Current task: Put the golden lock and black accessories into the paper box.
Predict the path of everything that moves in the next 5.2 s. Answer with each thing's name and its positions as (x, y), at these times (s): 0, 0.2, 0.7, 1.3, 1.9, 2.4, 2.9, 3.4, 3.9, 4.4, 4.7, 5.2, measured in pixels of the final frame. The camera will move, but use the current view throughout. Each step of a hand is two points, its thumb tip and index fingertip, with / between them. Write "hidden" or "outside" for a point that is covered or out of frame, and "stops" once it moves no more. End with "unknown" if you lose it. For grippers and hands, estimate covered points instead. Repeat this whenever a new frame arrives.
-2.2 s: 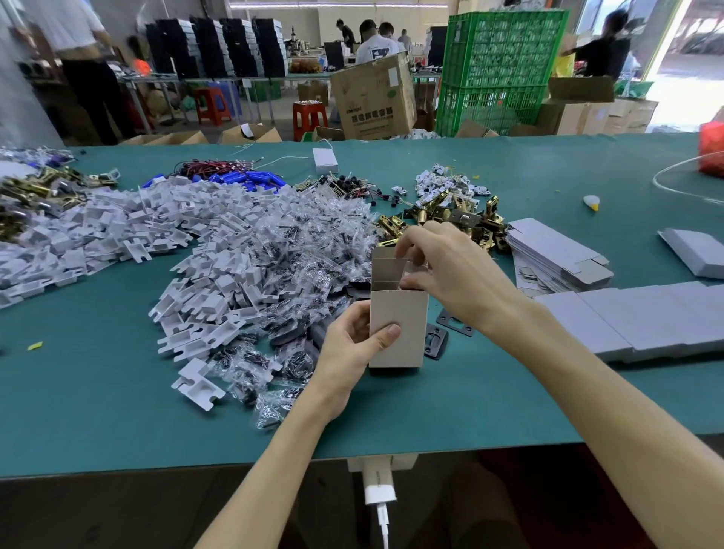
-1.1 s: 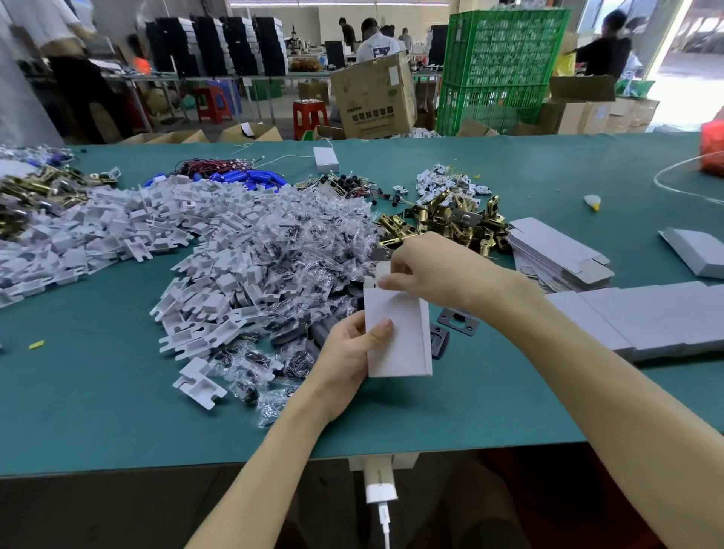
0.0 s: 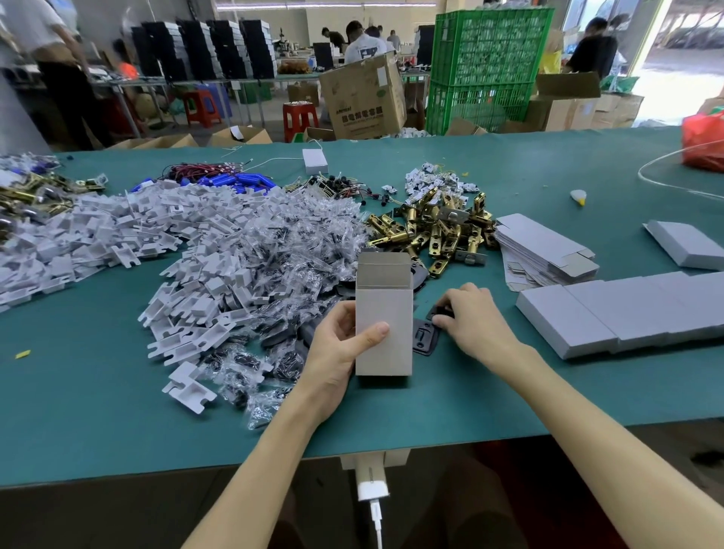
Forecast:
white paper box: (384, 325) (384, 324) (383, 325) (383, 324) (384, 325) (385, 326) (386, 327) (386, 327) (387, 352) (392, 307) (392, 308) (386, 334)
black strike plate: (439, 314) (440, 312) (446, 299) (449, 321) (454, 301) (377, 271) (377, 288) hidden hidden hidden hidden hidden
left hand: (386, 327)/(375, 308) (385, 327)/(374, 309) (385, 327)/(374, 309) (386, 326)/(374, 308) (385, 326)/(375, 307) (386, 328)/(376, 309) (388, 328)/(376, 309) (387, 327)/(376, 309) (387, 330)/(374, 309) (360, 330)/(367, 317) (362, 331)/(372, 324) (388, 328)/(376, 310)
right hand: (435, 315)/(443, 305) (439, 314)/(447, 294) (461, 303)/(457, 301) (438, 332)/(444, 312) (447, 289)/(464, 286) (385, 261)/(375, 251) (388, 277)/(385, 284) (365, 283)/(403, 300) (331, 261)/(329, 256) (315, 304)/(305, 293) (309, 293)/(311, 274) (354, 227)/(336, 216)

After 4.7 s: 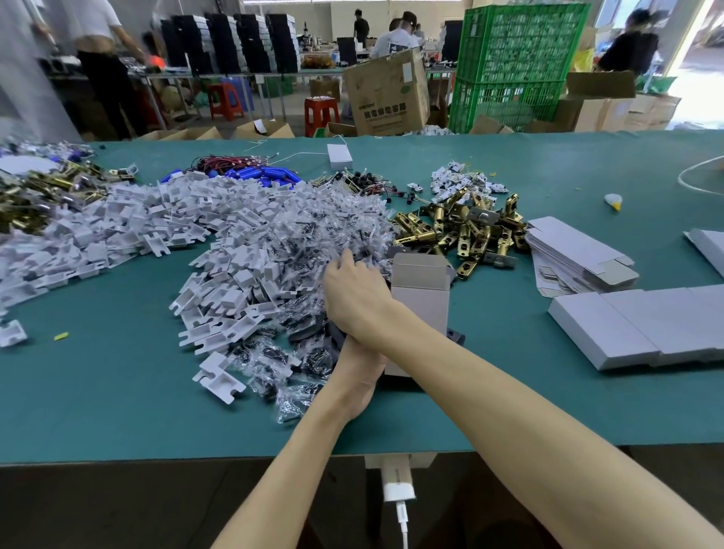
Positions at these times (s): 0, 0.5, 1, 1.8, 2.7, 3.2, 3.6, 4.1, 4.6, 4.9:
white paper box: (421, 308) (415, 335) (416, 328) (417, 328) (415, 330) (415, 331) (417, 329) (417, 333) stops
clear bag of black screws: hidden (369, 232) (431, 272) hidden hidden hidden hidden hidden hidden hidden
left hand: (390, 330)/(399, 323) (419, 329)/(405, 309) (419, 329)/(405, 309) (419, 328)/(405, 304) (416, 318)/(402, 281) (391, 291)/(405, 292) (400, 277)/(393, 250) (408, 278)/(413, 283) (409, 282)/(418, 282) (407, 293)/(413, 288)
right hand: (338, 289)/(340, 270) (390, 225)/(371, 213) (437, 268)/(423, 248) (452, 275)/(422, 288) (434, 295)/(429, 289) (442, 298)/(431, 297) (445, 297)/(434, 289) (442, 302)/(444, 284) (448, 299)/(442, 282) (448, 299)/(440, 293)

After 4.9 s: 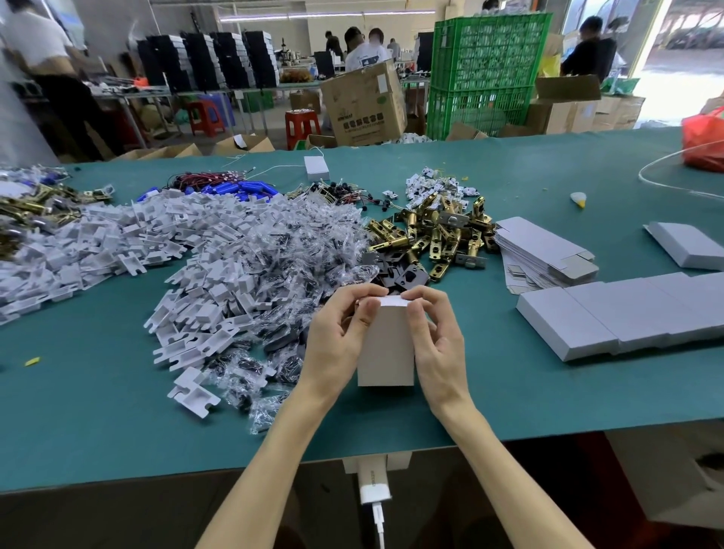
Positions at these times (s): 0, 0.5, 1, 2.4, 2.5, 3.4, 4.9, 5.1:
white paper box: (386, 341) (389, 347) (385, 345) (388, 348) (388, 348) (382, 330) (526, 326) (529, 325)
left hand: (372, 297)/(380, 292) (386, 300)/(390, 294) (381, 301)/(385, 293) (379, 304)/(385, 300) (379, 304)/(385, 301) (361, 308)/(353, 292) (378, 331)/(386, 318) (374, 331)/(384, 319)
right hand: (412, 301)/(405, 296) (413, 305)/(405, 294) (407, 306)/(401, 284) (408, 306)/(398, 298) (407, 307)/(399, 297) (357, 341)/(389, 283) (458, 320)/(469, 294) (458, 323)/(467, 294)

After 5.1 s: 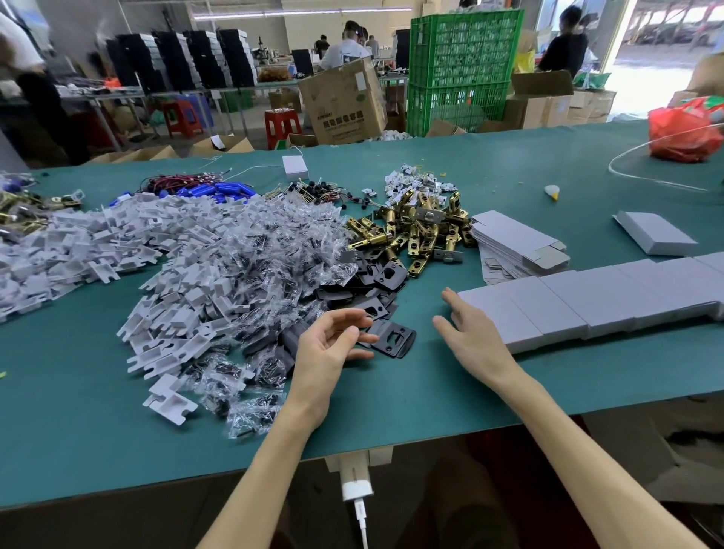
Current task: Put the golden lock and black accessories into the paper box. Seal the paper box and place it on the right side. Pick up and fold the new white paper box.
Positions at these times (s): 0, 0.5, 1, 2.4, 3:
white paper box: (499, 316) (536, 310) stops
flat white paper box blank: (520, 238) (520, 238) (520, 238) (319, 286) (347, 298)
left hand: (352, 329)/(361, 316) (352, 331)/(361, 318) (358, 333)/(367, 320) (347, 300)/(353, 295) (364, 313)/(360, 296)
right hand: (436, 317)/(444, 288) (477, 314)/(478, 289) (467, 293)/(461, 275) (360, 318)/(345, 302) (362, 330)/(361, 299)

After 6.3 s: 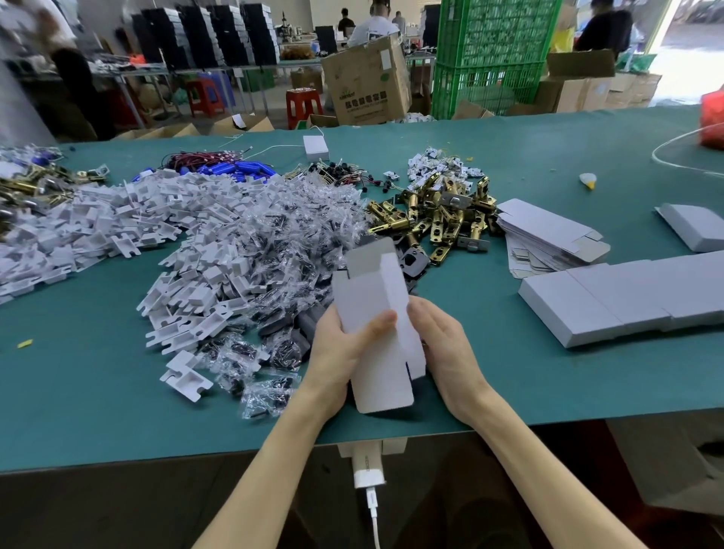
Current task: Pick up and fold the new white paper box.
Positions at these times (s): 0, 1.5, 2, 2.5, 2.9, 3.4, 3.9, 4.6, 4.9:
flat white paper box blank: (378, 325) (378, 323) (387, 318) (379, 312) (377, 317) (380, 340) (388, 350) (394, 368) (399, 375)
left hand: (406, 303)/(388, 295) (362, 300)/(367, 308) (371, 307)/(374, 313) (359, 304)/(364, 310) (354, 290)/(350, 269) (366, 299)/(368, 273) (372, 303)/(371, 286) (373, 309)/(369, 306) (375, 312)/(372, 291)
right hand: (408, 303)/(387, 305) (407, 311)/(405, 313) (417, 309)/(418, 314) (401, 319)/(405, 330) (397, 319)/(409, 288) (403, 312)/(420, 273) (406, 310)/(412, 278) (409, 310)/(397, 311) (409, 311)/(413, 295)

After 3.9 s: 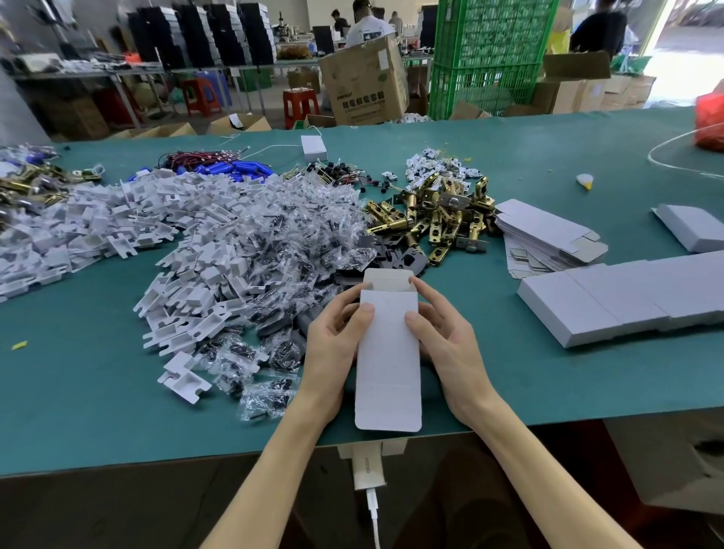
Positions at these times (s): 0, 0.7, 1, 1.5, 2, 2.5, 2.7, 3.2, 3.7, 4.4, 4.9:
flat white paper box blank: (388, 351) (394, 369) (399, 375) (401, 384) (398, 393) (388, 389) (400, 392) (409, 394) (404, 394) (413, 394) (413, 395)
left hand: (372, 304)/(371, 286) (373, 310)/(369, 306) (374, 313)/(372, 292) (374, 305)/(385, 309) (388, 326)/(392, 318) (371, 320)/(372, 314) (371, 321)/(372, 319) (376, 319)/(374, 323) (373, 317)/(373, 321) (377, 317)/(377, 322) (377, 318)/(378, 325)
right hand: (406, 311)/(412, 279) (408, 311)/(397, 312) (409, 312)/(413, 296) (403, 314)/(399, 307) (409, 311)/(403, 317) (382, 329)/(392, 302) (389, 328)/(392, 307) (396, 327)/(395, 310) (388, 327)/(402, 323) (398, 322)/(404, 323) (400, 323)/(406, 323)

